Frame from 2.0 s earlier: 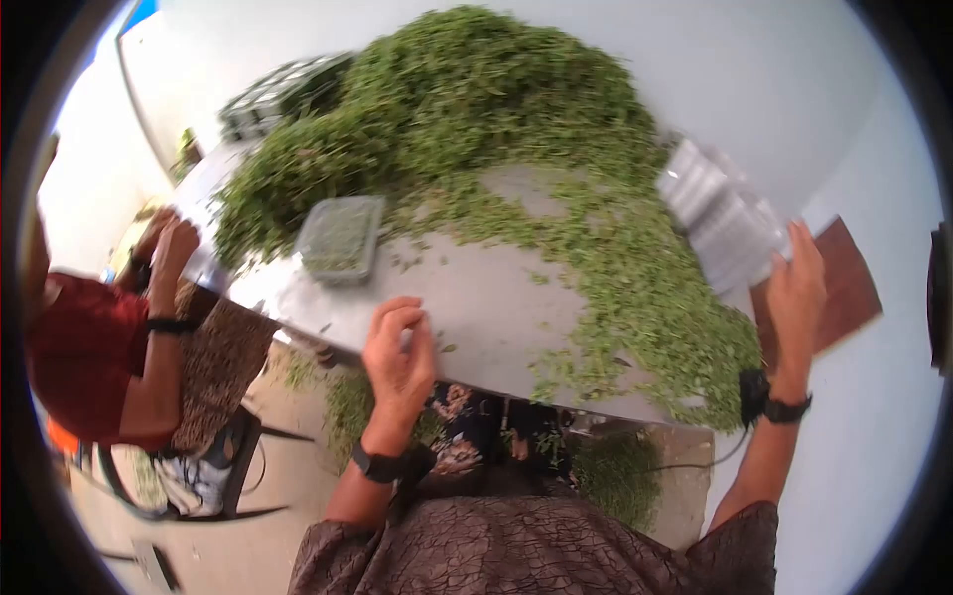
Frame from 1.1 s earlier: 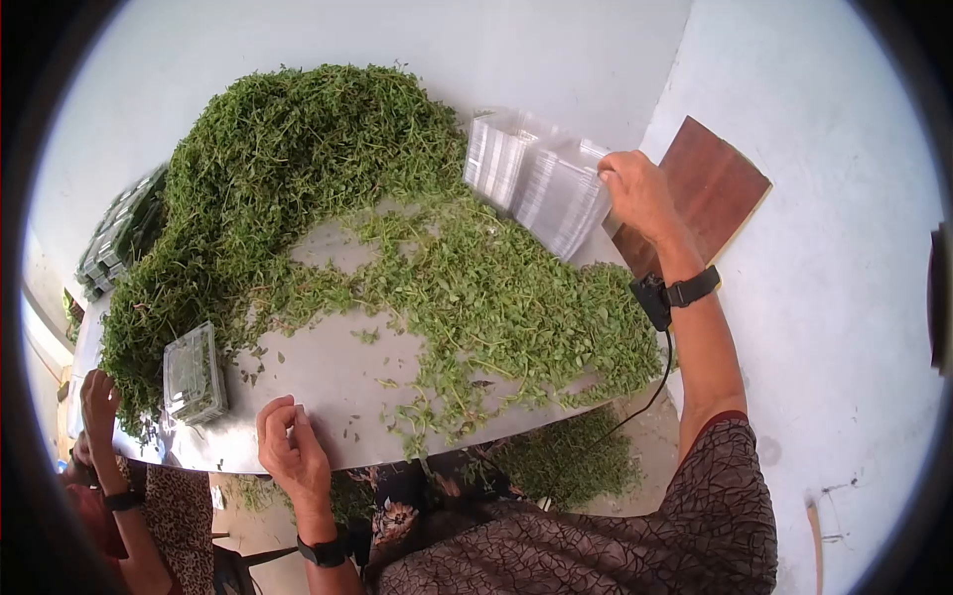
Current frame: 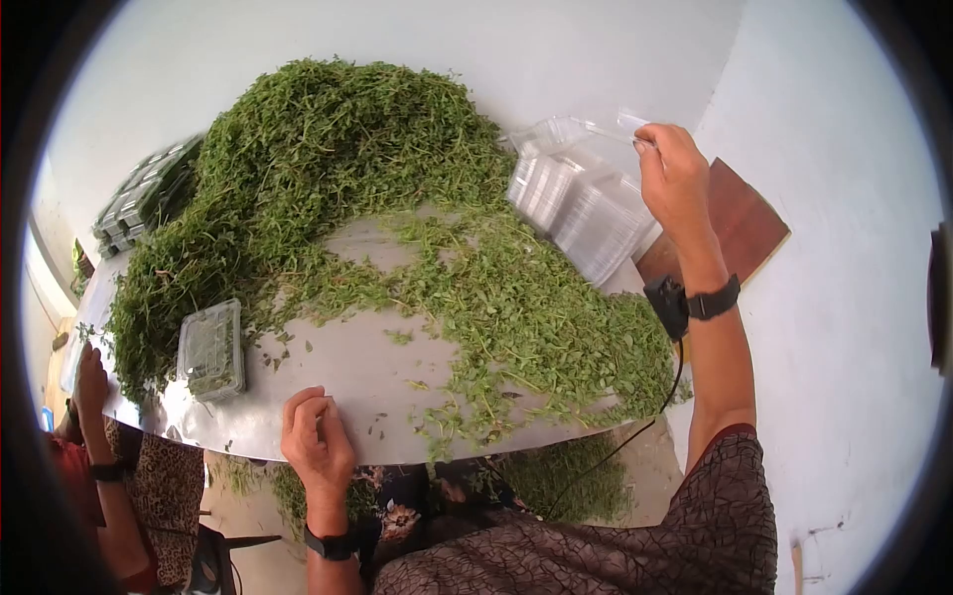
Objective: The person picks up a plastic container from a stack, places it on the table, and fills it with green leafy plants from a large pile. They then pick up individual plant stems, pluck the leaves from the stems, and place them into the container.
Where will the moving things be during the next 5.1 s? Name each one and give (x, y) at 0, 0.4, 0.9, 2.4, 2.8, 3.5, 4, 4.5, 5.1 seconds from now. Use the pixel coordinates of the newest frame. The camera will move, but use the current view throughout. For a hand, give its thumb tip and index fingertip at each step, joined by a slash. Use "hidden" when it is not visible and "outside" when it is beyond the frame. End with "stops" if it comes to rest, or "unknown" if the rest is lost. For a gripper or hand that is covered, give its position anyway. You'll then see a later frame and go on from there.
clear plastic clamshell container: (575, 138) (454, 221) (365, 347) (344, 356) stops
large clump of leafy greens: hidden hidden hidden hidden hidden hidden (352, 169) (352, 177) (374, 187)
left hand: (325, 408)/(324, 403) (334, 407)/(329, 400) (358, 418)/(290, 377) (290, 417)/(280, 399) (293, 412)/(284, 397) (297, 410)/(288, 401) (303, 412)/(295, 403) (299, 412)/(291, 399) (309, 416)/(296, 403)
right hand: (641, 145)/(641, 136) (513, 247)/(514, 233) (349, 421)/(334, 407) (292, 192)/(274, 148) (301, 184)/(283, 166) (383, 207)/(373, 212) (368, 178)/(370, 136) (376, 170)/(364, 156) (412, 188)/(387, 185)

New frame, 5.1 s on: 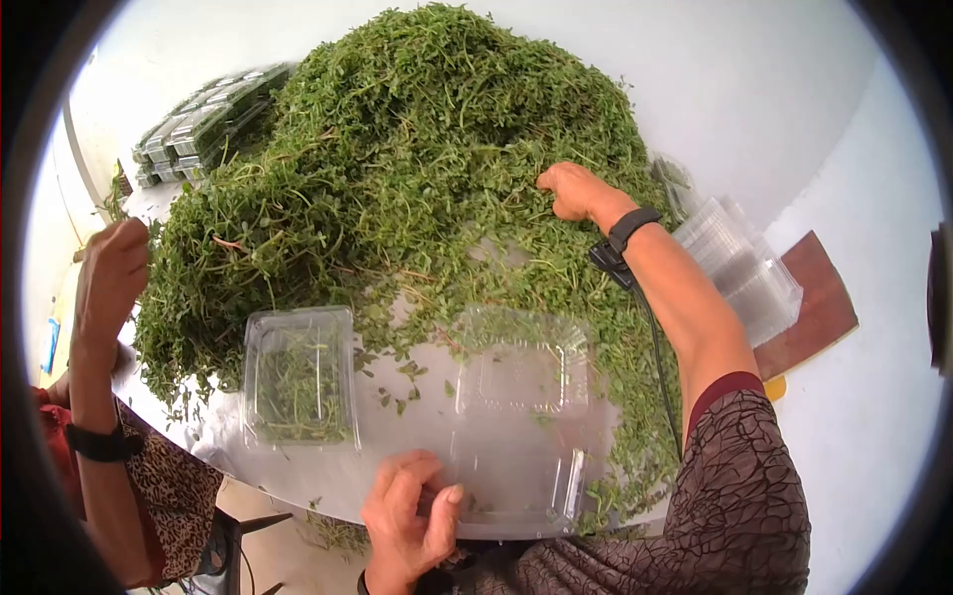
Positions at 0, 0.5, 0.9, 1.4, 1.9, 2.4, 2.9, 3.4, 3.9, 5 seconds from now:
clear plastic clamshell container: (521, 419) (521, 419) (521, 419) (493, 390) (475, 384) (490, 390) (507, 406) (488, 374) (479, 369) (479, 369)
large clump of leafy greens: (524, 186) (582, 241) (614, 271) (618, 312) stops
left hand: (456, 488)/(439, 470) (443, 488)/(443, 445) (424, 471)/(421, 434) (404, 430)/(394, 397) (381, 421)/(362, 393) (433, 476)/(395, 437) (542, 500)/(547, 477) (482, 488)/(502, 465) (584, 511)/(604, 490) (618, 470)/(643, 436)
right hand: (570, 200)/(536, 186) (635, 272)/(614, 260) (666, 315)/(641, 303) (655, 494)/(658, 464) (688, 464)/(686, 449) (716, 473)/(720, 455) (670, 506)/(682, 481) (697, 469)/(707, 461) (725, 461)/(731, 450) (734, 442)/(741, 443)

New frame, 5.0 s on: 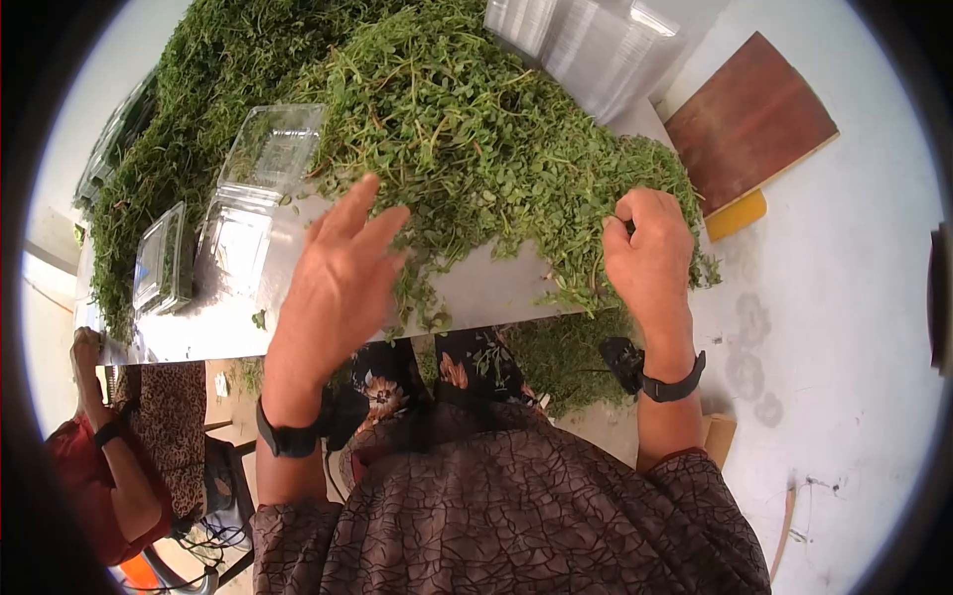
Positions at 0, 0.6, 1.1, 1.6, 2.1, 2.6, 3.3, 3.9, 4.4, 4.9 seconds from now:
small bunch of leafy sprigs: hidden hidden hidden hidden hidden hidden hidden hidden (668, 228) (648, 210)
left hand: (384, 257)/(401, 208) (354, 296)/(356, 263) (357, 298)/(362, 276) stops
right hand: (619, 221)/(628, 219) (490, 256)/(477, 239) (445, 272)/(443, 238) (602, 221)/(602, 182) (667, 216)/(661, 194) (679, 197)/(683, 184) (660, 215)/(672, 190) (658, 224)/(663, 202) (680, 239)/(687, 218) (648, 219)/(664, 210)

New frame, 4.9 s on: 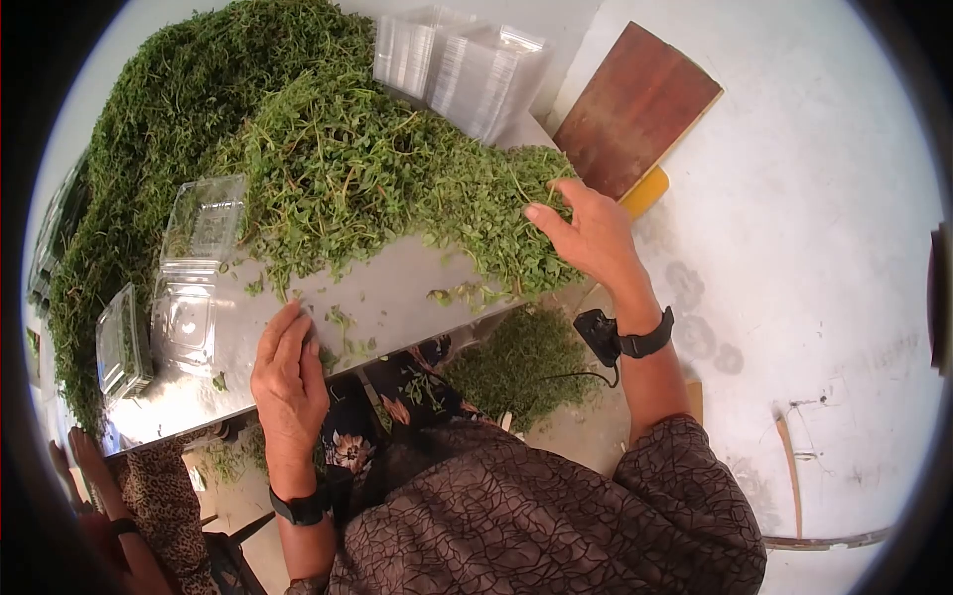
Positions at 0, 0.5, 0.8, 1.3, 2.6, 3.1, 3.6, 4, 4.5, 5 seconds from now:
small bunch of leafy sprigs: (539, 205) (580, 191) (565, 219) (563, 203) (515, 259) (567, 221) (316, 294) (262, 320) (234, 314) (205, 334)
left hand: (303, 345)/(303, 321) (303, 343)/(305, 321) (302, 343)/(305, 320) (303, 343)/(304, 320) (305, 342)/(304, 322) (275, 337)/(288, 310) (312, 307)/(329, 279) (255, 306)/(264, 295) (238, 303)/(245, 298) (210, 321)/(213, 322)
right hand: (540, 213)/(554, 202) (591, 200)/(591, 198) (568, 232)/(581, 221) (569, 211)/(574, 196) (519, 275)/(540, 264) (568, 239)/(564, 228) (331, 334)/(321, 305) (306, 346)/(293, 303) (381, 180)/(355, 154) (370, 187)/(379, 175)

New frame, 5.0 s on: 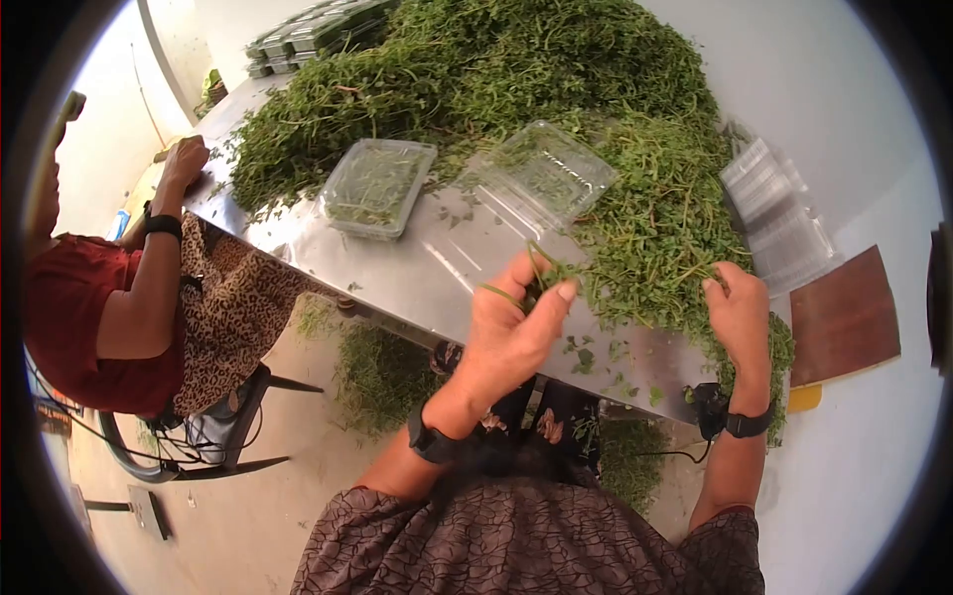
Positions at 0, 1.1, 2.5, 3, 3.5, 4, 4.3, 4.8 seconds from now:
small bunch of leafy sprigs: (545, 283) (621, 307) (635, 314) (607, 297) (609, 305) (615, 304) (594, 288) (598, 299)
leafy green stem: (682, 278) (672, 287) (681, 280) (644, 309) (640, 324) (643, 310) (651, 306) (616, 306)
left hand: (565, 280)/(561, 281) (640, 306)/(632, 300) (670, 334)/(667, 319) (638, 288)/(639, 280) (637, 293)/(640, 298) (638, 285)/(643, 299) (608, 262)/(620, 277) (613, 302)/(628, 294)
right hand: (707, 281)/(714, 277) (693, 303)/(689, 305) (701, 282)/(684, 279) (650, 325)/(651, 306) (651, 336)/(653, 319) (663, 315)/(663, 315) (684, 309)/(680, 301) (634, 303)/(632, 291)

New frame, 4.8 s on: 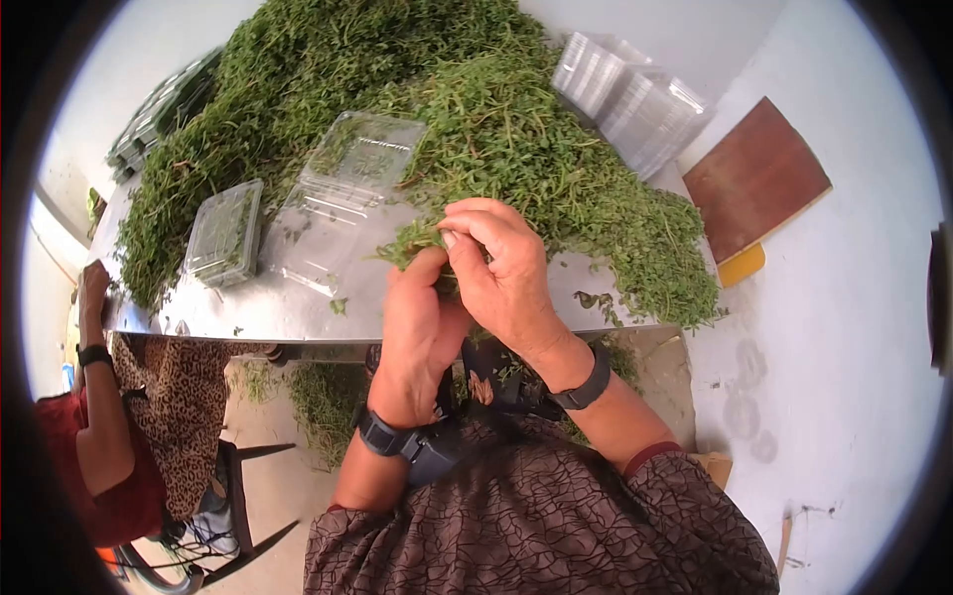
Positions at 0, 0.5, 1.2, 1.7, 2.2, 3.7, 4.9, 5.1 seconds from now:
small bunch of leafy sprigs: (421, 247) (403, 252) (413, 260) (418, 265) (367, 247) (369, 256) stops
leafy green stem: (444, 245) (457, 246) (480, 267) (442, 261) hidden hidden hidden hidden
leafy green sprig: hidden hidden hidden hidden hidden (487, 237) (453, 240) (486, 216)
left hand: (444, 243)/(457, 229) (409, 227)/(428, 224) (440, 244)/(448, 244) (455, 272)/(455, 256) (393, 237)/(393, 223) (400, 241)/(403, 234) (405, 244)/(407, 237) (407, 244)/(408, 235)
right hand: (455, 234)/(447, 224) (477, 220)/(463, 214) (497, 234)/(493, 224) (452, 236)/(449, 227) (465, 210)/(452, 195) (554, 223)/(504, 199) (472, 245)/(460, 224) (485, 209)/(486, 201)

